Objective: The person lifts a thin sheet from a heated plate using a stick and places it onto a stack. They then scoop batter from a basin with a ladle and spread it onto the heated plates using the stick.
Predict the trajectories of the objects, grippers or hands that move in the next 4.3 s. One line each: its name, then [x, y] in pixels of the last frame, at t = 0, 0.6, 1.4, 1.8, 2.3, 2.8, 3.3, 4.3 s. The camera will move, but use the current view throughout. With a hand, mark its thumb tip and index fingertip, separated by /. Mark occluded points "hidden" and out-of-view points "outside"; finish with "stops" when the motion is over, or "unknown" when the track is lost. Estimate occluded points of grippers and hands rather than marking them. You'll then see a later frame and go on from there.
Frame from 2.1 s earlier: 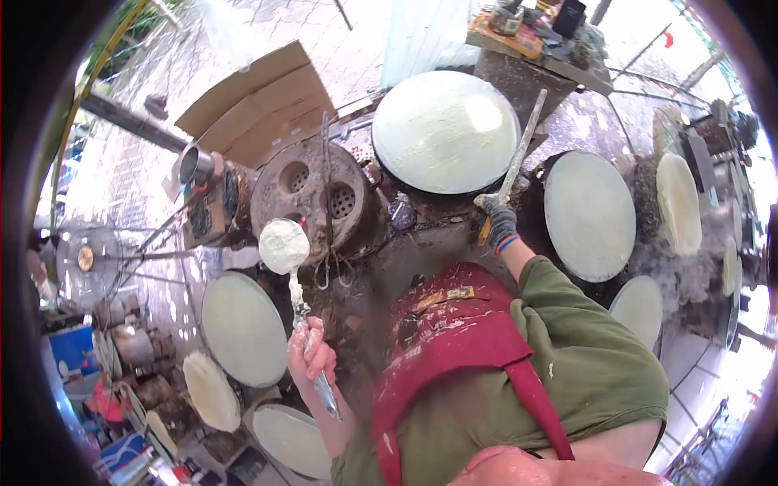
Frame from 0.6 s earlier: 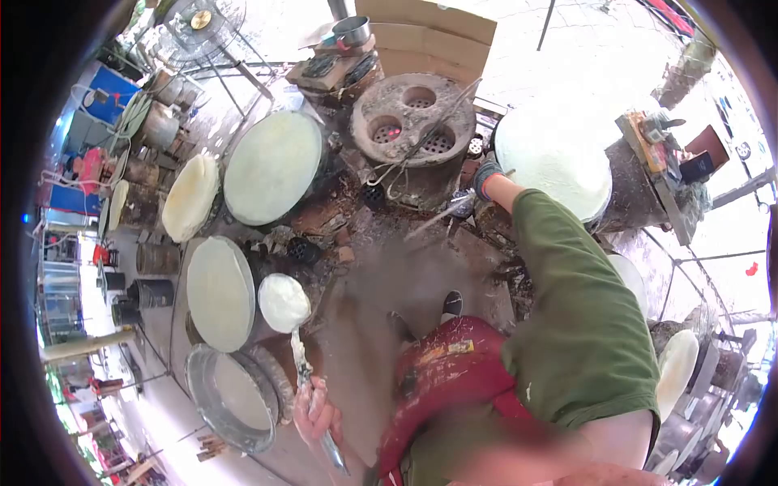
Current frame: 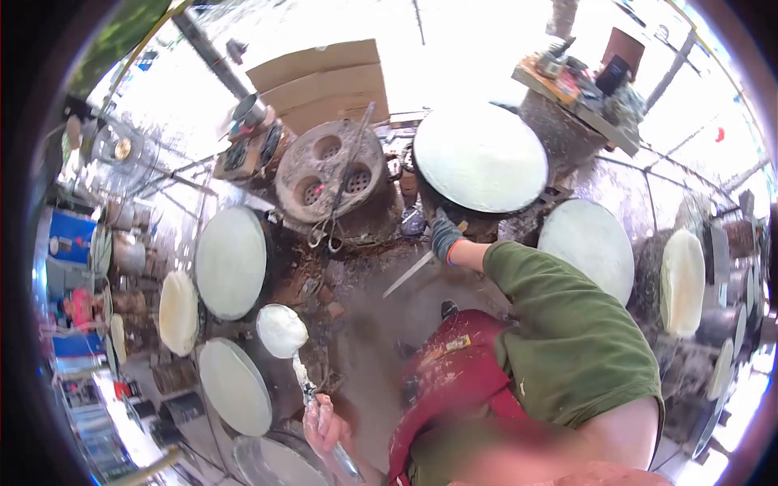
metal ladle: [300, 372] [313, 296] [369, 227] [421, 214] [532, 412] [597, 442] [476, 402] outside
long flat wooden stick: [413, 269] [557, 182] [509, 227] [519, 358] [525, 455] [562, 472] [552, 399] [330, 423]
left hand: [309, 408]/[323, 401] [298, 335]/[317, 338] [334, 260]/[355, 271] [398, 223]/[404, 237] [507, 402]/[506, 419] [573, 448]/[572, 459] [450, 419]/[457, 427] outside
right hand: [442, 246]/[440, 236] [523, 221]/[524, 225] [505, 280]/[525, 266] [478, 403]/[513, 408] [480, 474]/[500, 485] outside [520, 443]/[533, 436] [380, 434]/[369, 419]

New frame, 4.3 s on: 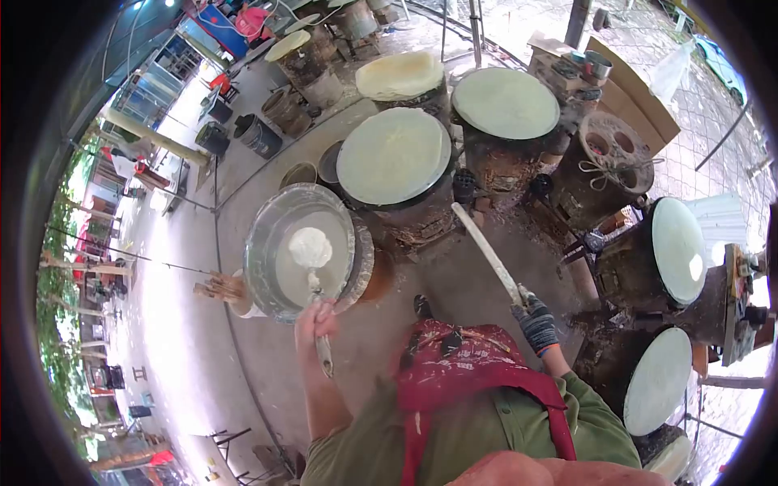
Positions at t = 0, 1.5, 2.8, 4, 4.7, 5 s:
metal ladle: [315, 286] [276, 278] [297, 274] [266, 321] [176, 255] [207, 243]
long flat wooden stick: [491, 256] [443, 116] [345, 256] [309, 336] [362, 299] [354, 287]
left hand: [318, 300]/[330, 302] [284, 282]/[282, 283] [293, 288]/[292, 292] [259, 332]/[264, 338] [176, 270]/[183, 271] [207, 246]/[213, 250]
right hand: [516, 307]/[523, 289] [451, 145]/[456, 147] [346, 293]/[363, 279] [337, 383]/[343, 377] [361, 360]/[370, 347] [357, 353]/[368, 342]

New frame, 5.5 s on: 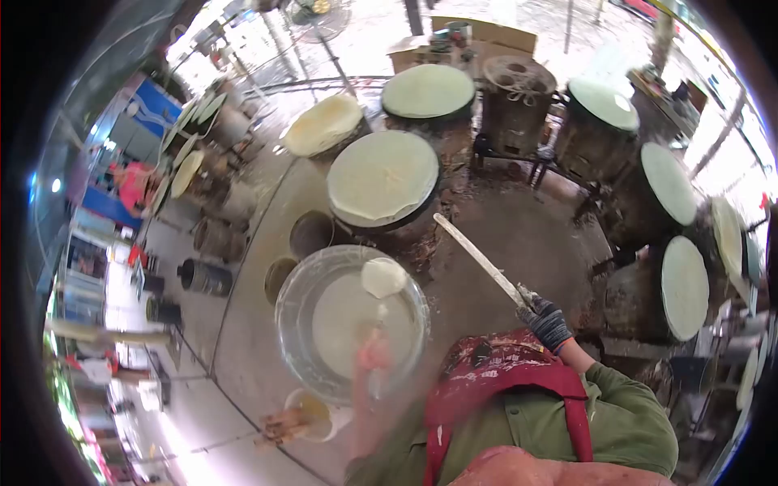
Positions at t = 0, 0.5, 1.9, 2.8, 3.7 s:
metal ladle: [381, 313] [477, 218] [684, 146] [708, 167] [717, 152]
long flat wooden stick: [484, 262] [594, 257] [708, 226] [758, 243] [753, 275]
thin round pale sheet: [684, 288] [684, 288] [694, 287] [730, 309] [726, 241]
left hand: [372, 332]/[387, 336] [454, 241]/[474, 249] [677, 139]/[678, 149] [701, 156]/[704, 166] [712, 146]/[713, 152]
right hand: [520, 311]/[524, 288] [600, 310]/[607, 297] [692, 233]/[703, 248] [751, 267]/[753, 270] [736, 260]/[736, 269]

